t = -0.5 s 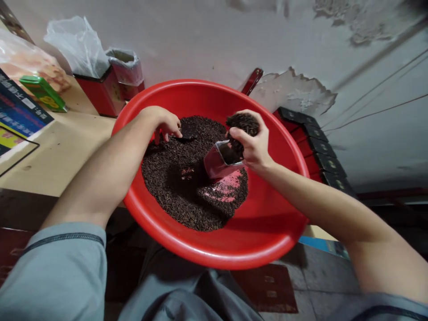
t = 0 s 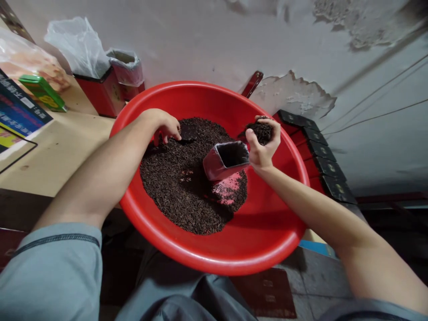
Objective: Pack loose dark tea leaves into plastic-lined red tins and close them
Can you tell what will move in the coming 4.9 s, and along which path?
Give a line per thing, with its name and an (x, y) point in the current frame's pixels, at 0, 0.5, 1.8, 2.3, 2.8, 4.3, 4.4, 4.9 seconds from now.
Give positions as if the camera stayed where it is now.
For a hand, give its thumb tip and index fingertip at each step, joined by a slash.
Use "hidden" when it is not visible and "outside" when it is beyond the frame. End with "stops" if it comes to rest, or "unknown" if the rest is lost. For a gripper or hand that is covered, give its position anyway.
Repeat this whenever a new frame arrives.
handful of dark tea leaves: hidden hidden hidden (170, 196) (188, 166) hidden hidden hidden
right hand: (248, 131)/(256, 120) (245, 132)/(246, 132) (198, 226)/(205, 198) (157, 209)/(170, 185) (174, 180)/(181, 164) (139, 170)/(155, 155) (133, 176)/(147, 160) (149, 188)/(144, 171)

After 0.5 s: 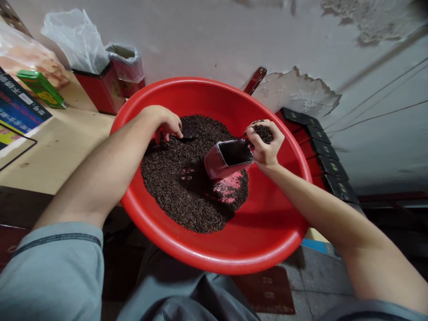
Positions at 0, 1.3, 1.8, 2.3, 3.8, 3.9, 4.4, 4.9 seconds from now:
handful of dark tea leaves: hidden hidden (171, 195) (190, 165) hidden hidden hidden hidden
handful of dark tea leaves: hidden hidden hidden hidden hidden hidden (155, 176) (229, 133)
right hand: (248, 130)/(249, 130) (200, 225)/(206, 197) (159, 207)/(170, 183) (176, 179)/(182, 163) (139, 168)/(156, 153) (134, 174)/(148, 158) (150, 186)/(145, 169) (218, 143)/(214, 124)

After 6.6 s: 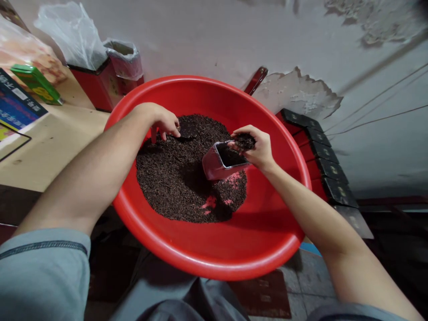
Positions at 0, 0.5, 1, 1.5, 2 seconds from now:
handful of dark tea leaves: (245, 141) (251, 143) (247, 142) (242, 148) (234, 150)
right hand: (228, 144)/(233, 136) (238, 133)/(240, 148) (234, 136)/(232, 138) (230, 140)/(239, 153) (221, 151)/(224, 148)

